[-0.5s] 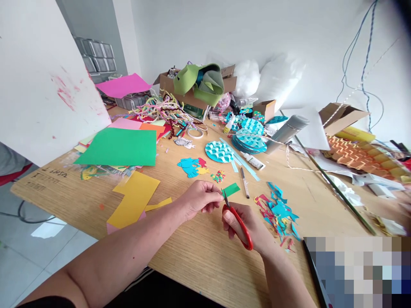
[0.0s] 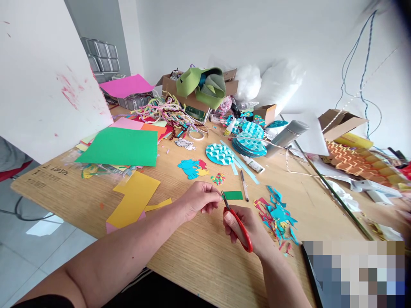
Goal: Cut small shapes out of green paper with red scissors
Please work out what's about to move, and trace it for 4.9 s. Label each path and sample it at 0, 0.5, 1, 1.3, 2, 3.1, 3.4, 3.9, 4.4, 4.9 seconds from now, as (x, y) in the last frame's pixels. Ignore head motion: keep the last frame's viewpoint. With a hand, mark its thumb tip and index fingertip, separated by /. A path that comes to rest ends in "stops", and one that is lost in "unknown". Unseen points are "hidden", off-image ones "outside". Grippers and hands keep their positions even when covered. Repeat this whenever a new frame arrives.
small green paper strip: (233, 195) (234, 195) (235, 201) (235, 200) (233, 205) (230, 203) stops

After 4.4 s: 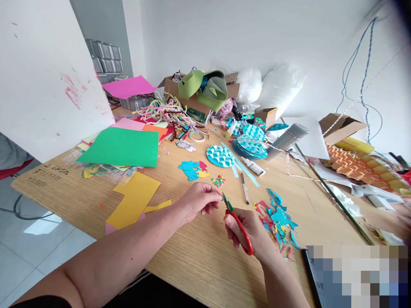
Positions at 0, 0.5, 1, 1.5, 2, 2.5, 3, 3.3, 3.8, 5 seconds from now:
red-handled scissors: (237, 225) (237, 225) (243, 219) (251, 210) (245, 208) (249, 206) (252, 209) (255, 208) stops
small green paper strip: (230, 206) (230, 206) (221, 200) (214, 195) (214, 195) (216, 197) (219, 186) (231, 203) (229, 207) (234, 198)
left hand: (224, 197)/(221, 200) (225, 198)/(221, 200) (221, 197)/(218, 199) (208, 203)/(207, 207) (209, 193)/(211, 192) (215, 197)/(213, 195) (215, 189)/(217, 192) (231, 203)/(230, 207) (236, 207)/(232, 208) (228, 201)/(236, 200)
right hand: (218, 219)/(229, 232) (218, 220)/(229, 231) (223, 212)/(234, 226) (234, 199)/(240, 218) (231, 201)/(235, 206) (237, 197)/(239, 204) (238, 196)/(240, 203) (236, 198)/(240, 200) stops

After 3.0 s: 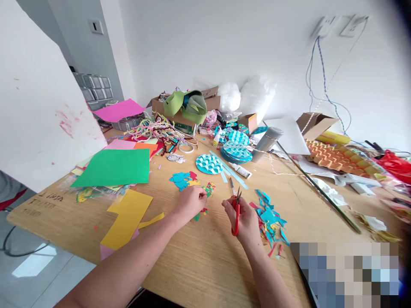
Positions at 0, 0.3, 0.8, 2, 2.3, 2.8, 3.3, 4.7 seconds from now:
red-handled scissors: (237, 211) (238, 209) (238, 209) (239, 210) (238, 212) (225, 225) stops
small green paper strip: (207, 193) (217, 208) (216, 212) (219, 203) (216, 198) (204, 188) (207, 193) (207, 196)
left hand: (205, 197)/(207, 199) (218, 208)/(218, 212) (222, 211)/(219, 213) (215, 207)/(223, 205) (218, 201)/(218, 200) (210, 192)/(206, 193) (214, 198)/(210, 197) (216, 201)/(214, 203)
right hand: (222, 200)/(227, 207) (221, 203)/(225, 204) (223, 201)/(226, 207) (222, 203)/(226, 206) (220, 205)/(224, 208) (208, 215)/(217, 231) stops

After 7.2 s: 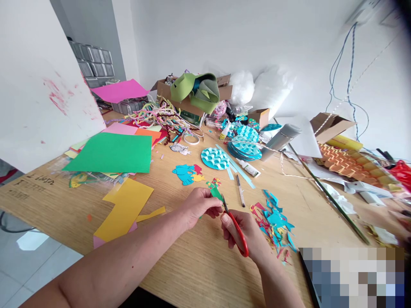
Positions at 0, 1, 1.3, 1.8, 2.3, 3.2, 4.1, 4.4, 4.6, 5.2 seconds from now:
small green paper strip: (216, 193) (221, 193) (221, 194) (223, 194) (223, 194) (226, 198) (226, 197) (226, 198) (227, 201) (227, 204)

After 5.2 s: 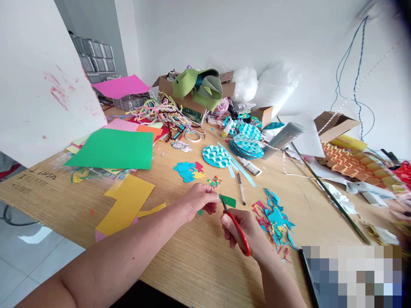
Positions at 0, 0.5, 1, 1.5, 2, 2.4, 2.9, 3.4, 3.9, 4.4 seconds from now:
right hand: (216, 218)/(227, 232) (216, 217)/(226, 231) (216, 217)/(227, 232) (216, 217)/(225, 231) (216, 218)/(226, 232) (216, 216)/(225, 230) (216, 216)/(222, 229) (217, 217)/(225, 237) (225, 216)/(228, 238) (223, 217)/(229, 238)

